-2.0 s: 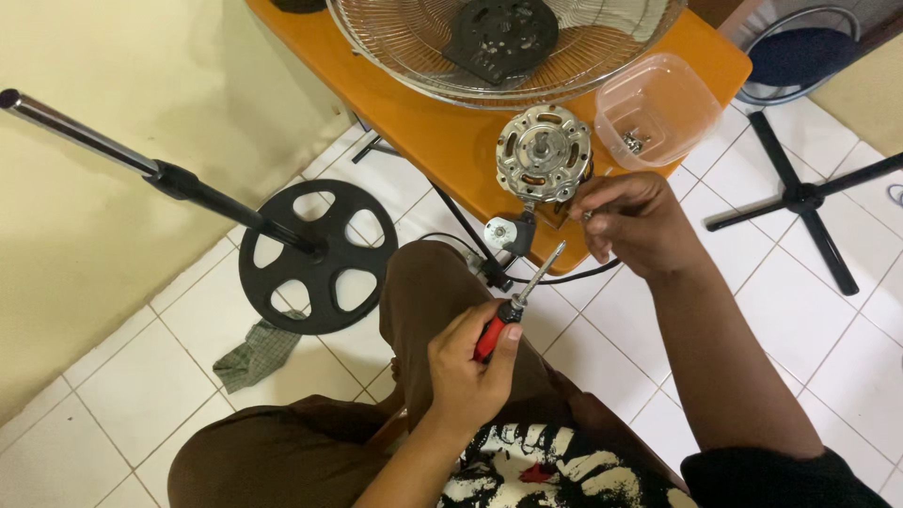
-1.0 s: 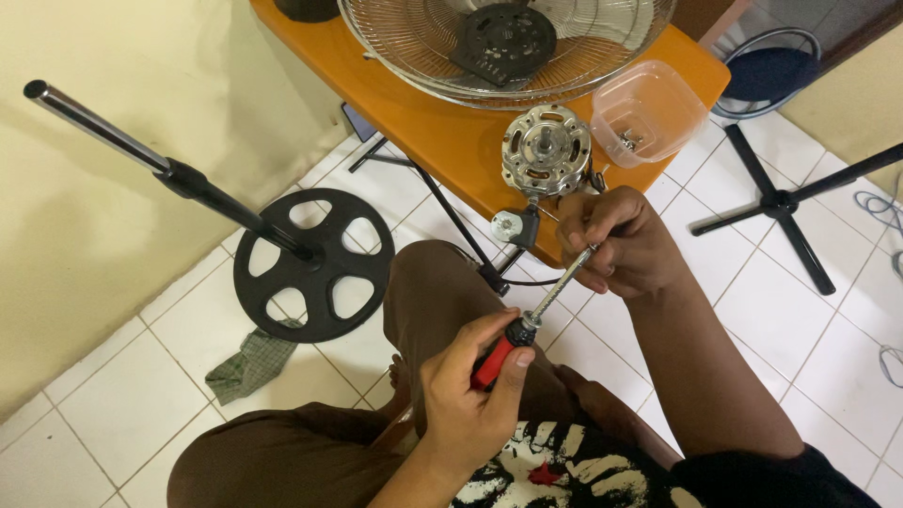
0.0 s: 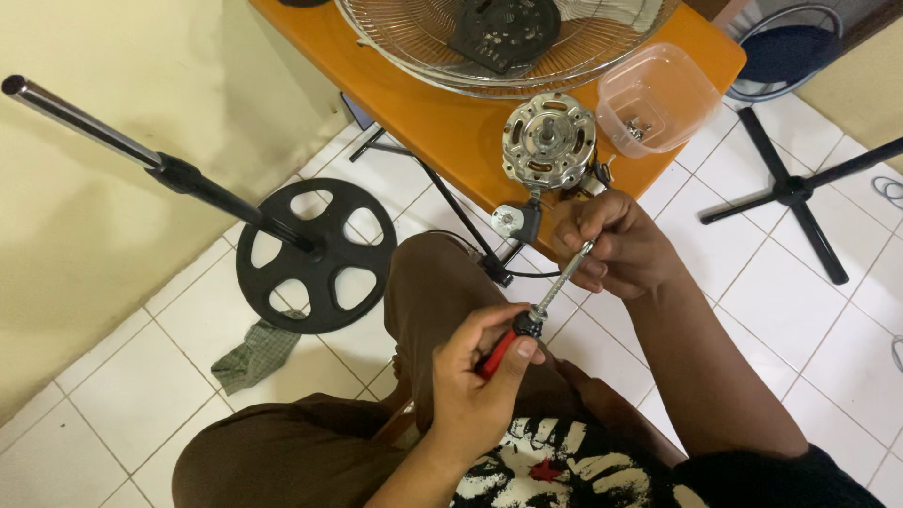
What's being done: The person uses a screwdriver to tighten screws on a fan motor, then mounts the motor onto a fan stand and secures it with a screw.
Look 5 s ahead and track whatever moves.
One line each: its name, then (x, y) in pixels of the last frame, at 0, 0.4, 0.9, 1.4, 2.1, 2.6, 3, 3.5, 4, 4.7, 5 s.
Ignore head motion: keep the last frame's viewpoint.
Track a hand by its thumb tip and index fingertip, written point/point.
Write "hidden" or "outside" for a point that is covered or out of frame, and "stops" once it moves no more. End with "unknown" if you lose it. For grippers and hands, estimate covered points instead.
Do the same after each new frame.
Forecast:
red and black screwdriver: (532, 319) (523, 298) (517, 294) (516, 295) (515, 294) (509, 283) (501, 276) (504, 272) stops
small metal screw: (588, 246) (568, 234) (559, 229) (556, 230) (553, 229) (540, 217) (529, 215) (530, 211) stops
left hand: (532, 341)/(527, 312) (523, 317)/(517, 293) (518, 311)/(512, 289) (516, 311)/(511, 291) (516, 311)/(511, 291) (509, 299)/(505, 282) (503, 294)/(496, 277) (506, 290)/(498, 273) (509, 287)/(501, 271) stops
right hand: (606, 247)/(595, 237) (585, 233)/(571, 226) (572, 231)/(558, 222) (573, 228)/(552, 224) (578, 227)/(544, 216) (593, 198)/(599, 181) (538, 211)/(536, 188) stops

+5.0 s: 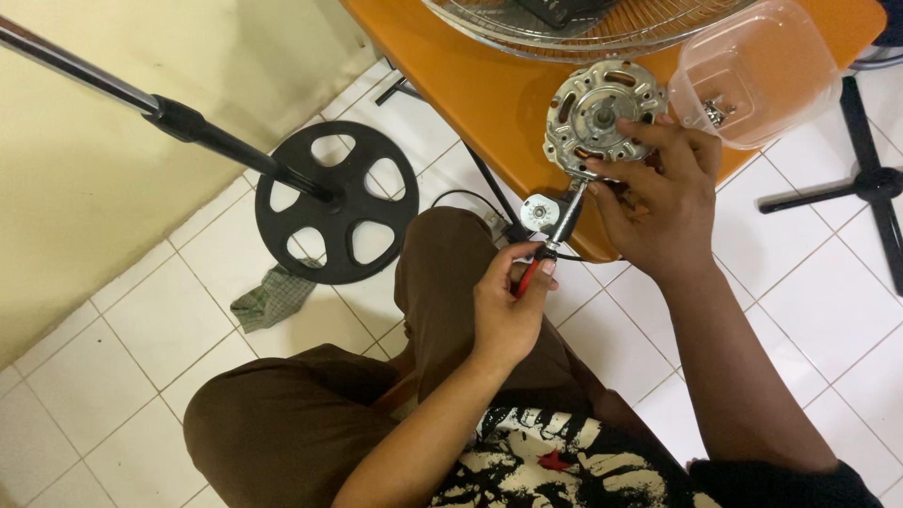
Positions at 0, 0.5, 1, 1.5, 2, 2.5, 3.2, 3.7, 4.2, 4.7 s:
left hand: (552, 265)/(543, 248) (547, 266)/(548, 264) (550, 273)/(545, 268) (546, 273)/(537, 258) (537, 267)/(543, 269) (531, 265)/(539, 265) (533, 276)/(529, 268) (538, 281)/(528, 273) (538, 276)/(526, 261) (541, 274)/(544, 267)

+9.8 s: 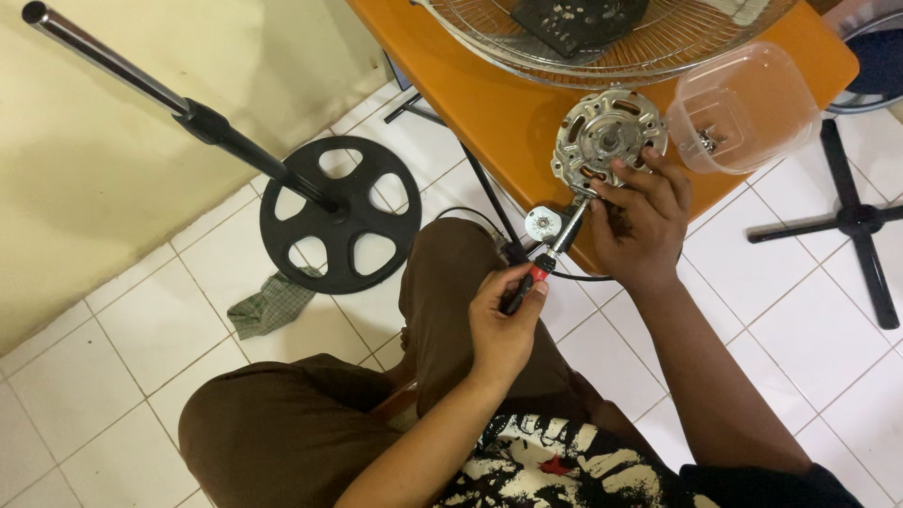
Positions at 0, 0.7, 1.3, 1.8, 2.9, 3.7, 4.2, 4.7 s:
left hand: (543, 288)/(536, 269) (540, 286)/(547, 285) (546, 294)/(545, 281) (539, 285)/(554, 285) (535, 283)/(540, 269) (547, 287)/(549, 281) (552, 287)/(553, 275) (555, 290)/(546, 264)

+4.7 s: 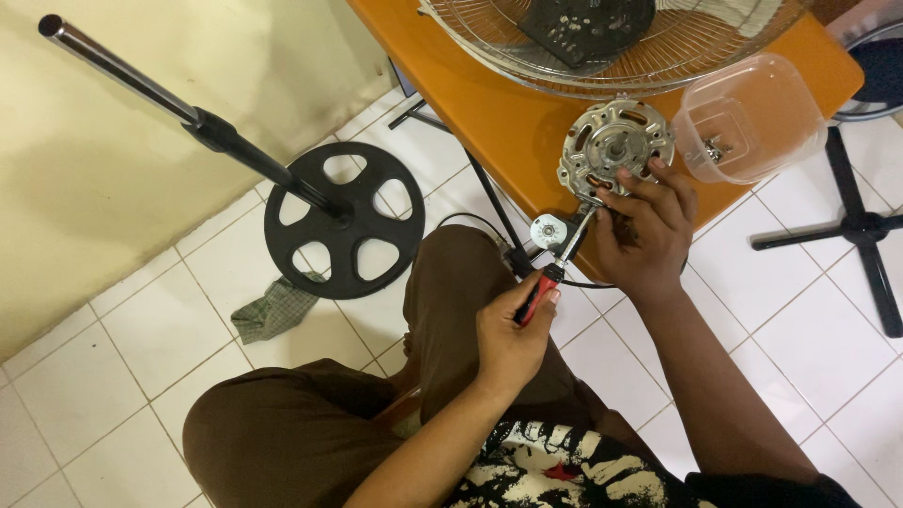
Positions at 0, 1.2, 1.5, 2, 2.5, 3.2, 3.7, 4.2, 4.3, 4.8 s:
left hand: (556, 295)/(547, 269) (549, 289)/(549, 276) (552, 293)/(546, 267) (539, 285)/(561, 294) (552, 292)/(554, 296) (553, 291)/(550, 284) (546, 291)/(540, 270) (541, 284)/(563, 301) (547, 285)/(566, 294) (552, 277)/(557, 284)

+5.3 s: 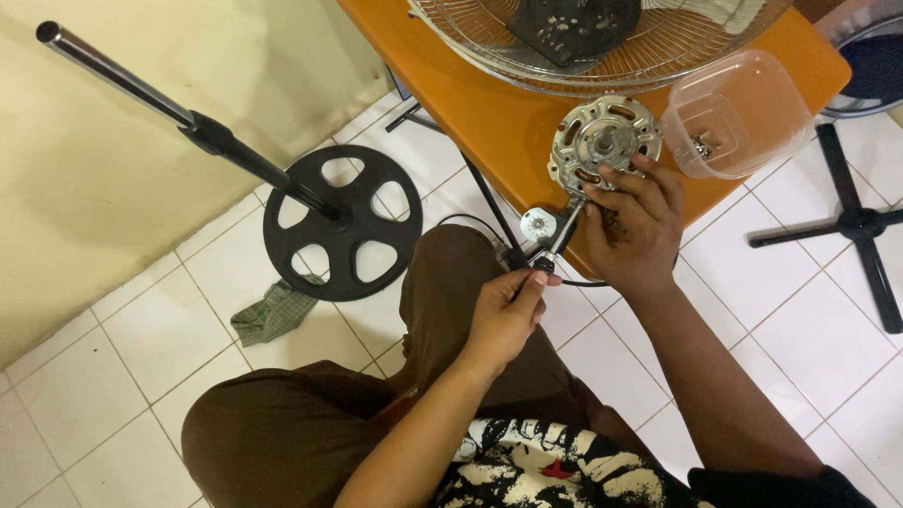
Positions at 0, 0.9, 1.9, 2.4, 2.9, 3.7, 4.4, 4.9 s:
red and black screwdriver: (546, 262) (542, 260) (544, 263) (545, 263) (546, 262) (545, 263) (542, 263) (474, 240)
left hand: (544, 275)/(559, 285) (542, 275)/(552, 280) (543, 278)/(552, 286) (548, 274)/(558, 285) (552, 276)/(547, 286) (551, 276)/(537, 278) (547, 278)/(536, 280) (467, 258)/(466, 245)
right hand: (591, 205)/(590, 192) (604, 199)/(610, 179) (590, 207)/(585, 174) (589, 207)/(587, 177) (590, 206)/(585, 179) (586, 207)/(584, 179) (587, 208)/(582, 182) (585, 209)/(592, 172)

